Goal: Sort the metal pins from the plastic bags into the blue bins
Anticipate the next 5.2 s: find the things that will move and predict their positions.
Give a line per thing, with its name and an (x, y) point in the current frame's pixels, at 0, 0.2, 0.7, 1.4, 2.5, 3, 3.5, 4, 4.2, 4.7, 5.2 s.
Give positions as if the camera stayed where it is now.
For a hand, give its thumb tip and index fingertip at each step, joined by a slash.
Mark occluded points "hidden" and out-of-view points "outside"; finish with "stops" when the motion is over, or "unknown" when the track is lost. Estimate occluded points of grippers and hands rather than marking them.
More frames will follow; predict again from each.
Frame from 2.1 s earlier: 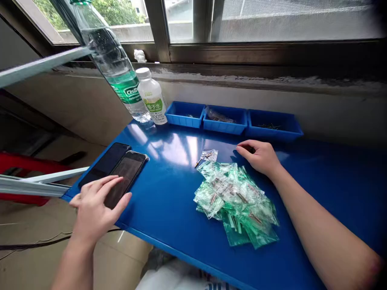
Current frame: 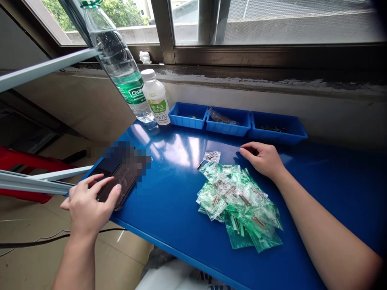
left hand: (116, 183)/(112, 179) (123, 186)/(122, 182) (117, 182)/(112, 178) (120, 184)/(117, 180) stops

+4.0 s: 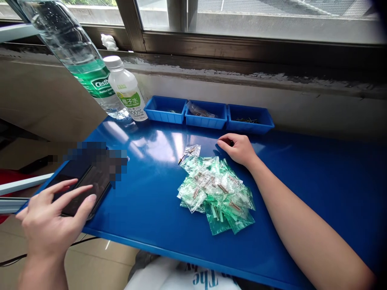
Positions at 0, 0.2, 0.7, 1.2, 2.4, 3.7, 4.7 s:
small clear plastic bag with metal pin: (192, 151) (192, 151) (192, 151) (192, 151) (198, 151) (204, 148) (205, 149)
left hand: (92, 194)/(89, 186) (91, 190)/(87, 186) (90, 193)/(85, 187) (91, 193)/(88, 189) (194, 153)/(192, 150) (203, 146)/(206, 144) (204, 150)/(207, 146)
right hand: (219, 142)/(218, 144) (219, 142)/(218, 144) (219, 143)/(218, 144) (219, 142)/(218, 144) (205, 155)/(201, 150) (206, 149)/(203, 149) (208, 149)/(209, 152)

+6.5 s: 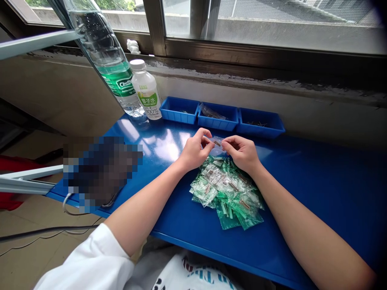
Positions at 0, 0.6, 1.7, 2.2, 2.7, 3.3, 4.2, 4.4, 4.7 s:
left hand: (213, 144)/(213, 139) (217, 119)/(222, 101) (107, 199)/(105, 183) (118, 201)/(100, 180) (119, 198)/(109, 179) (112, 196)/(107, 184) (113, 194)/(103, 182) stops

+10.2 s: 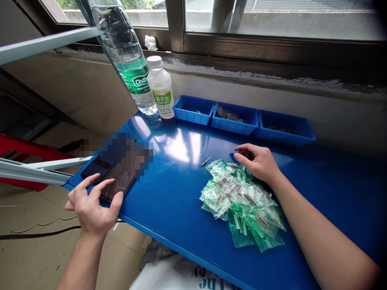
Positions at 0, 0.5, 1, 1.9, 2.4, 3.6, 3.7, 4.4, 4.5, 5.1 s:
small green plastic bag with metal pin: (217, 168) (217, 168) (217, 168) (217, 168) hidden (234, 152) (234, 152) (240, 146) (241, 145) (197, 104)
left hand: (121, 190)/(113, 181) (120, 190)/(113, 180) (120, 189)/(112, 180) (211, 176)/(206, 171) (238, 157)/(231, 154) (236, 155)/(237, 144) (235, 154)/(237, 144) (233, 152)/(236, 141) (232, 150)/(237, 147) (209, 127)/(200, 103)
right hand: (235, 154)/(235, 152) (235, 154)/(235, 152) (235, 155)/(235, 152) (229, 169)/(227, 161) (232, 166)/(232, 161) (238, 152)/(239, 151) (237, 152)/(239, 152) (238, 151)/(240, 147) (239, 150)/(240, 145) (238, 148)/(235, 148)

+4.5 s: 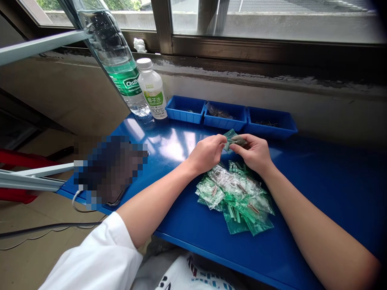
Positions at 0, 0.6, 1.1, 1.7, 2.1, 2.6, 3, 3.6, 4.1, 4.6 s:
small green plastic bag with metal pin: (232, 140) (189, 103) (187, 109) stops
small clear plastic bag with metal pin: hidden hidden hidden hidden hidden hidden hidden (229, 161) (248, 155) (245, 152)
left hand: (223, 145)/(228, 143) (201, 125)/(192, 102) (223, 152)/(221, 151) (221, 158)/(221, 157) (220, 156)/(220, 158) (223, 165)/(221, 160) (223, 164)/(223, 162) (221, 162)/(221, 161) (221, 161)/(221, 161) (222, 158)/(225, 151)
right hand: (229, 145)/(231, 141) (229, 143)/(227, 143) (219, 171)/(217, 154) (223, 159)/(221, 160) (220, 178)/(221, 161) (223, 160)/(227, 162) (224, 159)/(227, 161) (221, 172)/(224, 160) (252, 140)/(249, 149) (237, 140)/(247, 143)

